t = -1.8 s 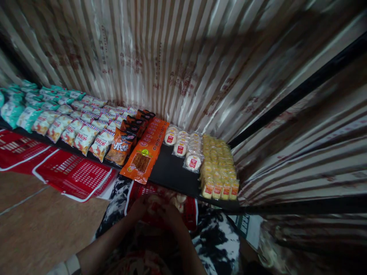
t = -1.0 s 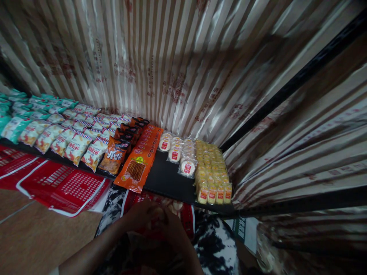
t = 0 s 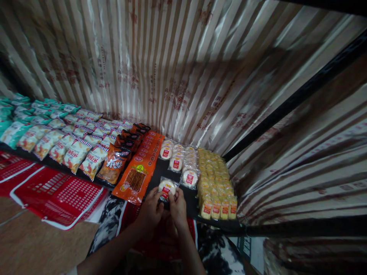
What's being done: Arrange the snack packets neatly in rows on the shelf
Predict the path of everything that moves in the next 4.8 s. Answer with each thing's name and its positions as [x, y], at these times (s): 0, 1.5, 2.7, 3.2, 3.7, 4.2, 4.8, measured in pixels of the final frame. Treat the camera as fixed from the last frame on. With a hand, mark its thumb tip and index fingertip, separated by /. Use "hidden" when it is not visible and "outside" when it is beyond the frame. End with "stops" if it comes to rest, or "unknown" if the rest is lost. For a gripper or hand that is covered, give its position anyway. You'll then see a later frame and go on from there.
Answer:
round white cake packet with red label: [167, 190] [165, 158] stops
left hand: [160, 204]/[163, 193] [167, 167]/[167, 162] [152, 163]/[155, 158] [150, 162]/[149, 154] stops
right hand: [171, 191]/[172, 189] [170, 162]/[171, 160] [162, 167]/[160, 163] [158, 165]/[157, 163] unknown

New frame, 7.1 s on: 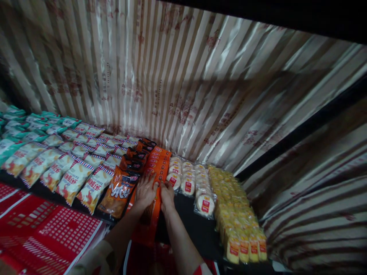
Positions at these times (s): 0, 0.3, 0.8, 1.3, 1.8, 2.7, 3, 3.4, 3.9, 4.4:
round white cake packet with red label: [174, 181] [174, 181] [176, 183] [177, 184] [178, 185] [179, 185] [180, 185] [181, 185] [180, 185] [178, 185]

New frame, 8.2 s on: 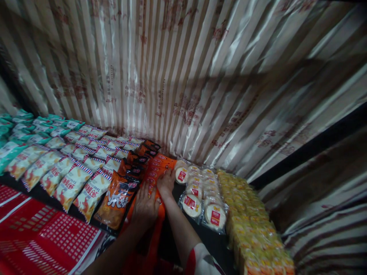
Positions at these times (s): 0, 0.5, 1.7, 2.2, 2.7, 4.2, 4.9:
long orange snack packet: [149, 209] [149, 208] [148, 210] [146, 213] [147, 212] [150, 200] [150, 201]
left hand: [156, 199]/[155, 186] [157, 198]/[156, 186] [154, 201]/[158, 189] [147, 223]/[153, 209] [150, 217]/[154, 203] [172, 158]/[172, 155] [170, 157]/[170, 157]
right hand: [163, 176]/[171, 169] [167, 174]/[167, 176] [176, 172]/[172, 176] [170, 198]/[167, 192] [170, 202]/[169, 193] [174, 160]/[173, 160] [174, 167]/[172, 162]

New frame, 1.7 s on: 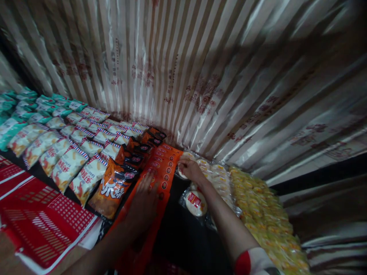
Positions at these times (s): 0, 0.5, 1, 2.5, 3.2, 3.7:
long orange snack packet: [146, 202] [143, 207] [145, 205] [151, 191] stops
left hand: [153, 195]/[159, 182] [143, 218]/[151, 203] [148, 210]/[153, 196] [178, 149]/[179, 145] [176, 147]/[176, 147] [176, 148]/[175, 147]
right hand: [181, 165]/[177, 169] [172, 193]/[169, 186] [172, 197]/[171, 186] [181, 151]/[179, 151] [180, 158]/[178, 154] unknown

